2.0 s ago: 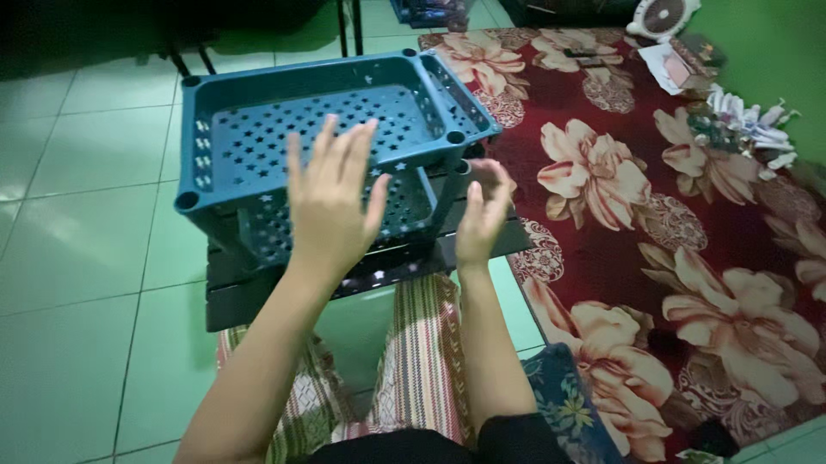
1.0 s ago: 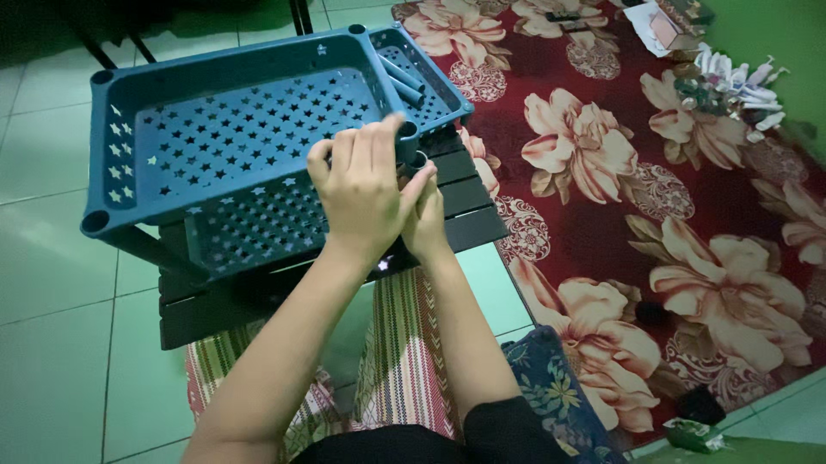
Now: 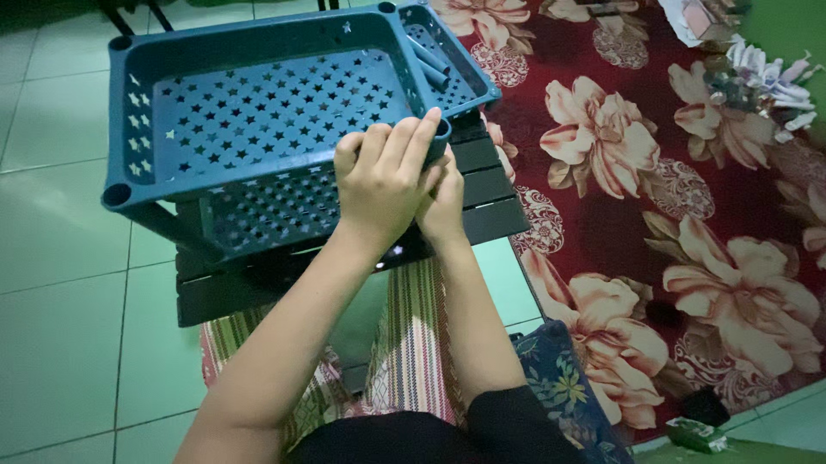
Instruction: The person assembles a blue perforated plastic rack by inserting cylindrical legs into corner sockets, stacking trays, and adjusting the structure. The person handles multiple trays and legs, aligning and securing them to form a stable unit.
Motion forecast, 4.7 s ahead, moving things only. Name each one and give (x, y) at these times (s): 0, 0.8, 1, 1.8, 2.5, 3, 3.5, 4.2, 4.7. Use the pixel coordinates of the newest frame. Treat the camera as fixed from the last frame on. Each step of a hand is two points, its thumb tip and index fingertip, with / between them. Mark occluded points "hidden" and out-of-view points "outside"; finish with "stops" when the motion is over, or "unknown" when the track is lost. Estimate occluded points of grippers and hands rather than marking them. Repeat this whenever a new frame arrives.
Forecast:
blue two-tier perforated plastic rack: (274, 131) (269, 116) (262, 114) (288, 134) (289, 130) (280, 125) (279, 131) (278, 132) (282, 121)
left hand: (436, 158)/(432, 112) (442, 161)/(445, 111) (439, 155)/(442, 107) (423, 191)/(420, 127) (157, 204)/(116, 176) (151, 206)/(107, 174) (109, 188)/(125, 161) (106, 213)/(125, 164) (148, 186)/(100, 156)
right hand: (410, 163)/(424, 139) (422, 149)/(420, 137) (418, 150)/(417, 141) (424, 148)/(421, 149) (424, 147)/(428, 153) (472, 128)/(424, 135) (453, 118)/(422, 143) (456, 121)/(427, 157) (449, 134)/(431, 127)

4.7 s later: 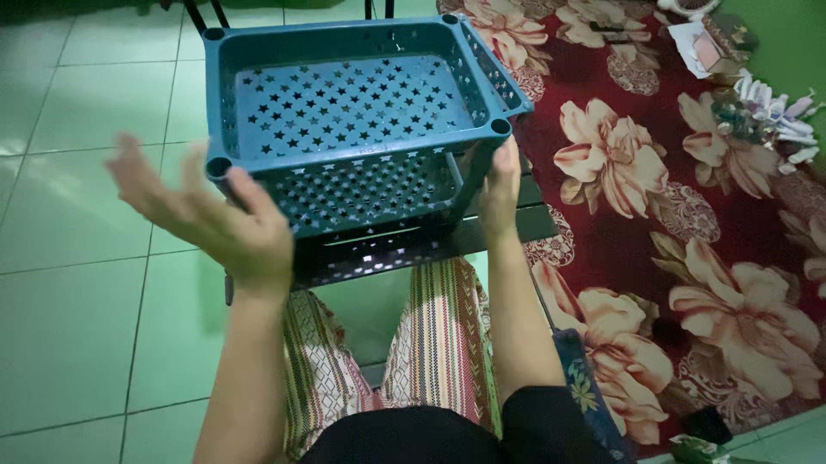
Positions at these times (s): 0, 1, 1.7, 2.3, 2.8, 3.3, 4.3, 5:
left hand: (246, 172)/(217, 141) (413, 167)/(429, 135) (406, 174)/(428, 139) (297, 227)/(256, 207) (275, 203)/(266, 204) (272, 197)/(278, 214) (209, 187)/(215, 167) (266, 94)/(243, 69)
right hand: (501, 148)/(482, 142) (463, 146)/(459, 162) (461, 157)/(460, 172) (460, 186)/(500, 165) (268, 197)/(289, 158) (282, 199)/(292, 164) (439, 95)/(460, 77) (430, 80)/(467, 38)

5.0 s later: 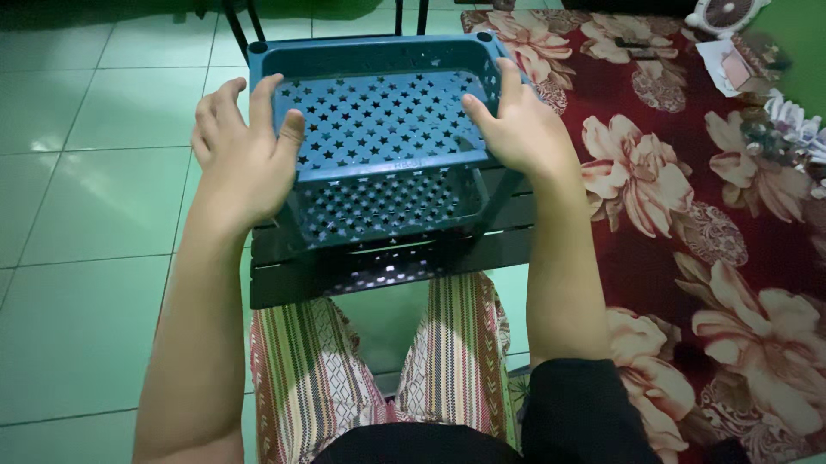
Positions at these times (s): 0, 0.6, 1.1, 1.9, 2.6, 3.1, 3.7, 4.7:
blue two-tier perforated plastic rack: (385, 131) (384, 134) (381, 134) (375, 138) (415, 123) (409, 146) (362, 159) (333, 156)
left hand: (300, 114)/(277, 83) (301, 125)/(290, 106) (305, 130)/(284, 103) (293, 99)/(241, 53) (314, 147)/(236, 72) (328, 173)/(263, 134) (270, 206)/(257, 212) (250, 242)/(243, 268)
right hand: (467, 101)/(507, 58) (464, 106)/(502, 59) (465, 105)/(510, 63) (470, 105)/(503, 56) (526, 121)/(553, 24) (493, 113)/(504, 62) (460, 168)/(465, 113) (436, 157)/(427, 97)

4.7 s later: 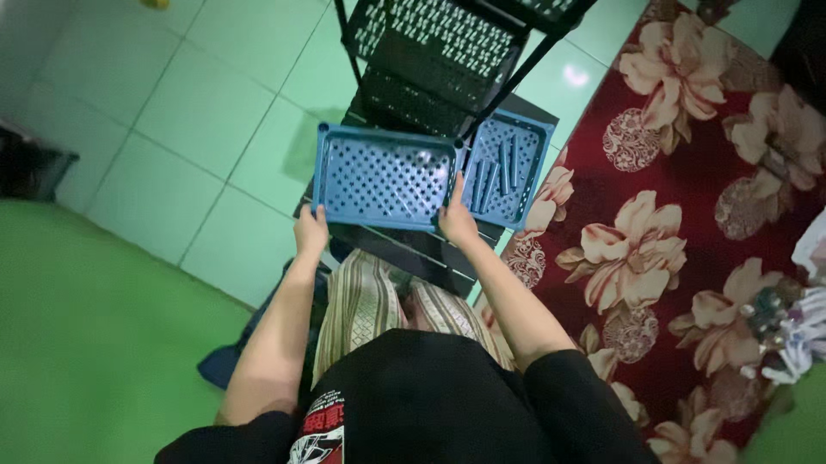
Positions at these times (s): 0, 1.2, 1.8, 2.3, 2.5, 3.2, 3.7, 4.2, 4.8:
blue two-tier perforated plastic rack: (387, 178) (390, 196) (393, 214) (397, 226) (400, 227) (398, 220) (379, 220) (419, 222) (446, 192)
blue perforated plastic tray: (505, 169) (505, 169) (505, 169) (505, 169) (505, 169) (505, 169) (537, 144) (605, 199) (594, 255)
left hand: (322, 203)/(315, 208) (333, 213)/(320, 207) (351, 176)/(335, 153) (363, 149)/(363, 143) (367, 149)/(372, 146) (363, 161)/(354, 146) (348, 197)/(346, 187) (377, 207)/(381, 187) (392, 200)/(392, 182)
right hand: (443, 211)/(465, 174) (450, 247)/(483, 217) (474, 205)/(492, 198) (479, 190)/(476, 186) (484, 193)/(475, 188) (508, 201)/(501, 202) (511, 187)/(507, 191) (564, 253)/(567, 259) (577, 321)/(582, 318)

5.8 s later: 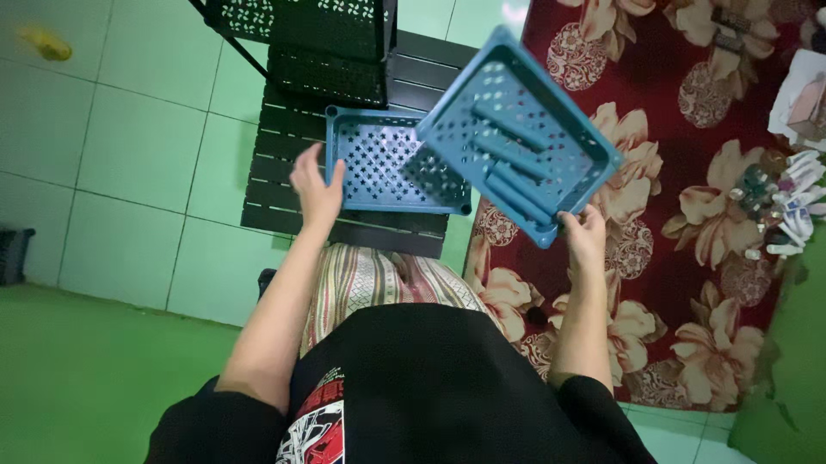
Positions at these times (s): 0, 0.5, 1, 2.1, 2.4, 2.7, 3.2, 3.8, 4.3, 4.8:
blue perforated plastic tray: (519, 137) (432, 164) (336, 179) (257, 176) (270, 176) (275, 170) (285, 167) stops
blue cylindrical plastic leg: (518, 201) (518, 201) (372, 207) (368, 168) (369, 168) (371, 167) (415, 152) (512, 169) (500, 183) (504, 187)
left hand: (343, 167)/(320, 149) (352, 184)/(353, 166) (259, 218)/(259, 195) (259, 228)/(252, 225) (275, 220)/(265, 218) (277, 203)/(286, 198) (256, 185)/(215, 180) (383, 209)/(372, 177) (389, 203)/(380, 175) (390, 204)/(381, 175)
right hand: (560, 213)/(562, 205) (507, 203)/(518, 186) (397, 217)/(389, 192) (433, 198)/(438, 180) (430, 203)/(435, 180) (432, 203)/(437, 180) (439, 188)/(440, 179) (473, 181)/(482, 171) (461, 191)/(471, 183) (463, 197)/(472, 188)

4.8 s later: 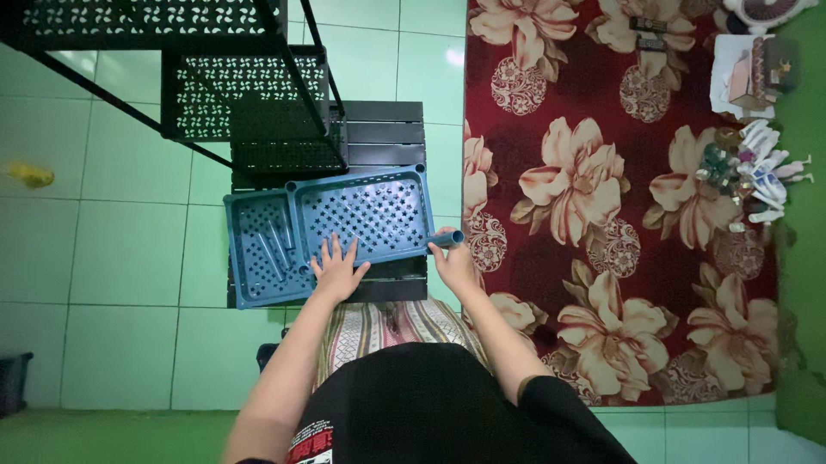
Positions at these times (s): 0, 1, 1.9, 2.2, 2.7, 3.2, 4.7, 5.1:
blue cylindrical plastic leg: (445, 240) (443, 163) (433, 166) (432, 167) (429, 159) (430, 159) (433, 154) (431, 161)
right hand: (431, 245)/(438, 235) (424, 172)/(433, 164) (419, 174)/(427, 170) (419, 174)/(427, 171) (415, 145)/(424, 154) (418, 146)/(425, 157) (420, 143)/(424, 157) (418, 150)/(425, 162)

